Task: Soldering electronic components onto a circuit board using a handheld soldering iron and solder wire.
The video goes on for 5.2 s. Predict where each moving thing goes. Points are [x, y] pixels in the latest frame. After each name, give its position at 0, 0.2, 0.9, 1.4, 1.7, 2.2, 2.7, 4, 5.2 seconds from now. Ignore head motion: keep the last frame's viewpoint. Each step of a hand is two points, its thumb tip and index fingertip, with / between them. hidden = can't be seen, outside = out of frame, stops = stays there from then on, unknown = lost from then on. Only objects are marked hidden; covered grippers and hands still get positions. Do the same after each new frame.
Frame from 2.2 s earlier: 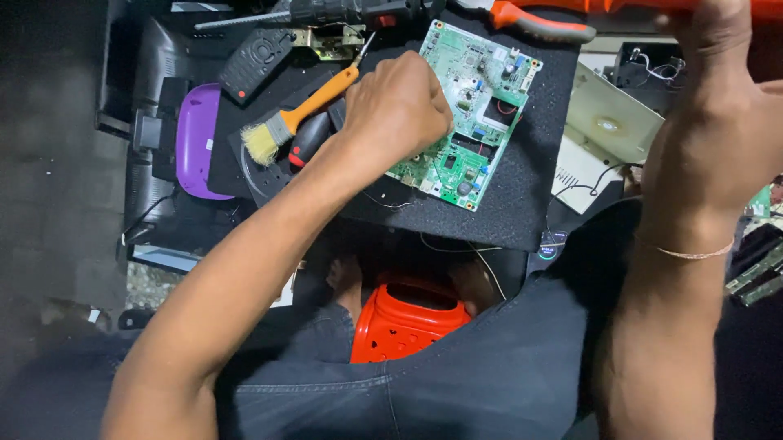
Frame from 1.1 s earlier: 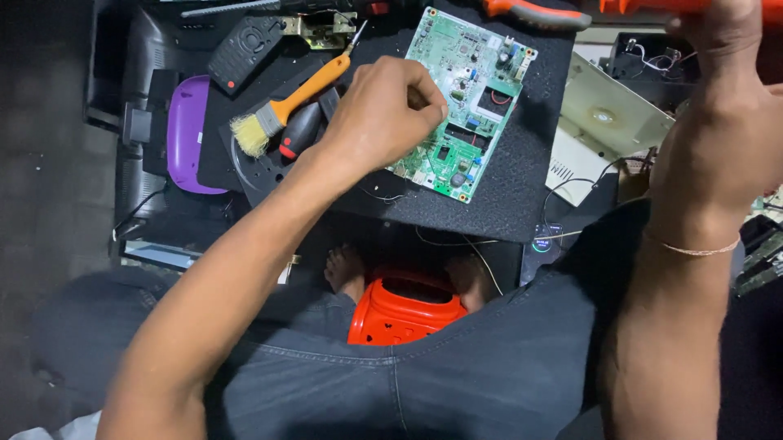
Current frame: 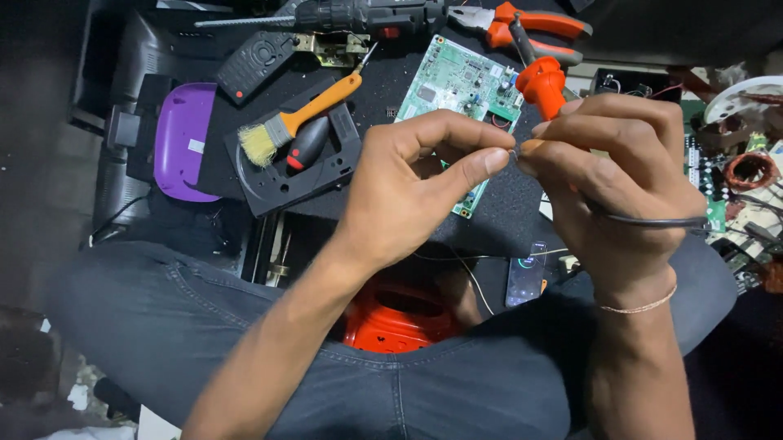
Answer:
orange soldering iron: [546, 90] [543, 93] [536, 100] [533, 112] [522, 121] [514, 136] [506, 137] [493, 146] [494, 140]
tiny electronic chip: [514, 153] [514, 159] [498, 163] [504, 159] [498, 160] [497, 165] [507, 155] [497, 159] [487, 161]
left hand: [504, 156]/[509, 144] [504, 163]/[510, 155] [497, 166]/[504, 157] [498, 164]/[504, 152] [493, 164]/[500, 156] [489, 168]/[495, 155] [499, 166]/[505, 145] [484, 176]/[492, 158] [491, 177]/[482, 156]
right hand: [526, 145]/[524, 152] [525, 153]/[525, 158] [517, 153]/[503, 159] [515, 155]/[514, 162] [505, 159]/[508, 166] [497, 164]/[511, 163] [511, 144]/[528, 147] [504, 149]/[519, 152] [501, 147]/[505, 159]

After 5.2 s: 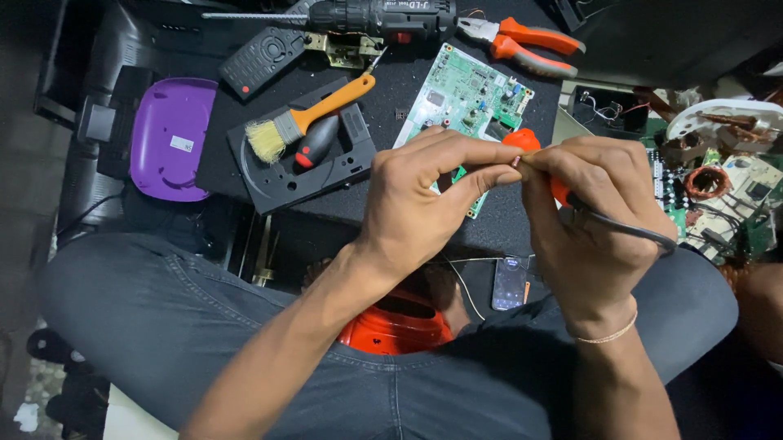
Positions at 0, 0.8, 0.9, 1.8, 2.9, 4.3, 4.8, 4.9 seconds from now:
orange soldering iron: [524, 142] [527, 139] [527, 140] [578, 132] [666, 121] [668, 127] [678, 132] [678, 132]
left hand: [519, 177]/[514, 156] [515, 177]/[512, 155] [516, 176]/[513, 154] [451, 135]/[451, 137] [454, 145]/[436, 147] [442, 139]/[428, 142] [442, 142]/[430, 149] [447, 142]/[438, 148]
right hand: [529, 149]/[535, 160] [524, 153]/[532, 159] [525, 153]/[532, 157] [591, 134]/[618, 137] [746, 140]/[709, 146] [748, 144]/[719, 152] [759, 149]/[729, 140] [758, 148]/[726, 142]

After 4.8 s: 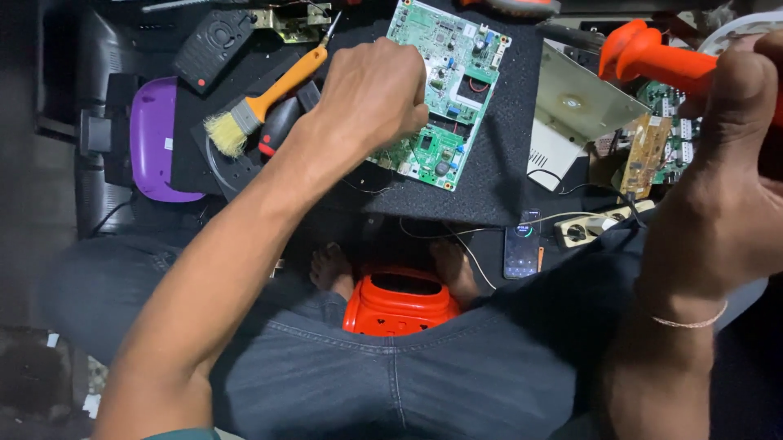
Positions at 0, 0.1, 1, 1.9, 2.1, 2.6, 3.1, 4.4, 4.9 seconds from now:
orange soldering iron: [651, 59] [653, 58] [637, 65] [631, 66] [625, 66] [612, 66] [618, 64] [618, 68] [614, 71]
left hand: [412, 107]/[397, 116] [417, 106]/[406, 114] [416, 103]/[398, 111] [413, 109]/[399, 117] [411, 109]/[393, 117] [407, 121]/[404, 131] [412, 116]/[406, 128] [410, 115]/[405, 121] [420, 118]/[413, 110]
right hand: [748, 65]/[718, 59] [747, 65]/[716, 62] [719, 66]/[702, 67] [710, 64]/[700, 67] [698, 63]/[694, 63] [685, 63]/[672, 48] [696, 61]/[687, 65] [690, 63]/[687, 61] [685, 63]/[684, 60]

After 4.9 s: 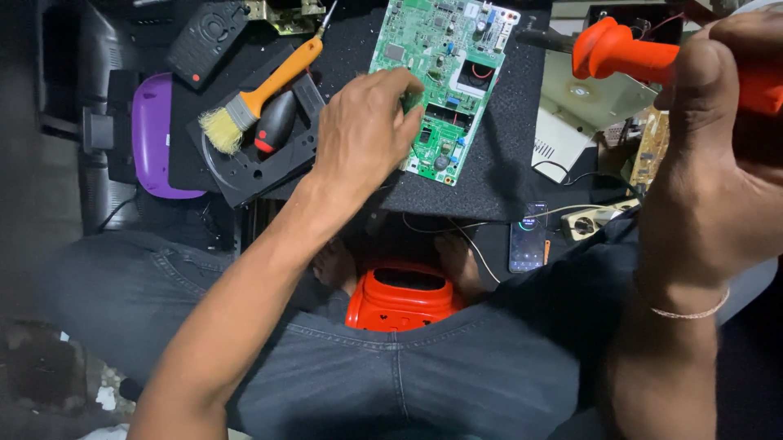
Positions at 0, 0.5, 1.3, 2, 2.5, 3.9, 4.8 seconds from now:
orange soldering iron: [624, 55] [613, 49] [598, 49] [615, 64] [624, 62] [608, 60] [612, 57]
right hand: [703, 45]/[702, 41] [688, 40]/[684, 36] [669, 43]/[672, 39] [692, 66]/[682, 65] [711, 58]/[703, 56] [678, 54]/[679, 55] [686, 53]/[682, 55]

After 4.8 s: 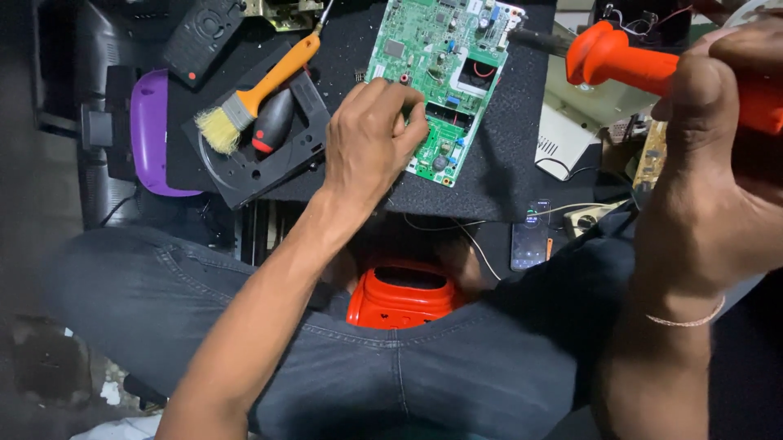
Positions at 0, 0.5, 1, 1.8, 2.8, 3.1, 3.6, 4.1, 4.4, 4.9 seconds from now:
orange soldering iron: [620, 61] [600, 58] [598, 52] [615, 48] [607, 51] [608, 51] [607, 51] [612, 49] [605, 47] [590, 55]
left hand: [416, 108]/[415, 109] [411, 101]/[411, 115] [408, 100]/[412, 112] [417, 110]/[422, 95] [417, 108]/[405, 113] [416, 110]/[413, 99] [415, 112]/[413, 103] [384, 89]/[387, 82] [386, 120]/[367, 114] [375, 135]/[371, 120]
right hand: [699, 58]/[695, 59] [673, 56]/[675, 48] [683, 41]/[677, 46] [699, 59]/[696, 49] [698, 60]/[683, 62] [699, 59]/[677, 79] [704, 56]/[676, 79] [721, 59]/[675, 80] [708, 48]/[668, 97] [698, 36]/[674, 43]

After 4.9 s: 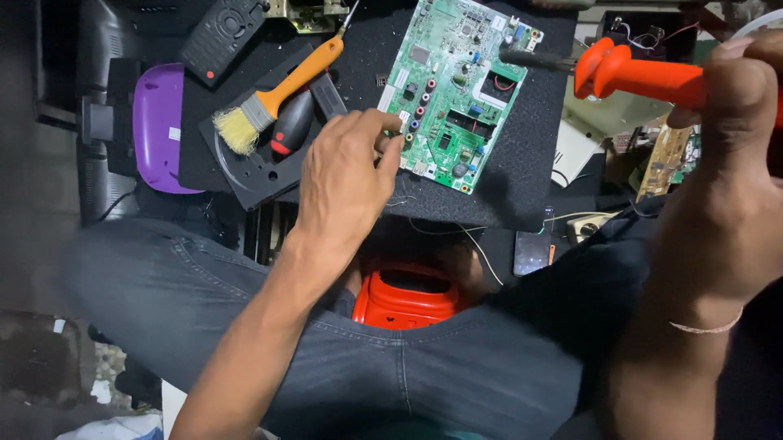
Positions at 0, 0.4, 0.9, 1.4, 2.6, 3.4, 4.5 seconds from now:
orange soldering iron: [628, 75] [623, 83] [622, 81] [613, 83] [594, 78] [570, 79] [566, 79]
left hand: [397, 142]/[393, 126] [391, 133]/[389, 134] [404, 135]/[400, 136] [421, 147]/[414, 145] [409, 107]/[406, 108] stops
right hand: [743, 63]/[711, 66] [743, 60]/[708, 74] [732, 55]/[712, 63] [714, 58]/[707, 58] [697, 39]/[691, 37] [648, 35]/[652, 34] [641, 34]/[645, 35]

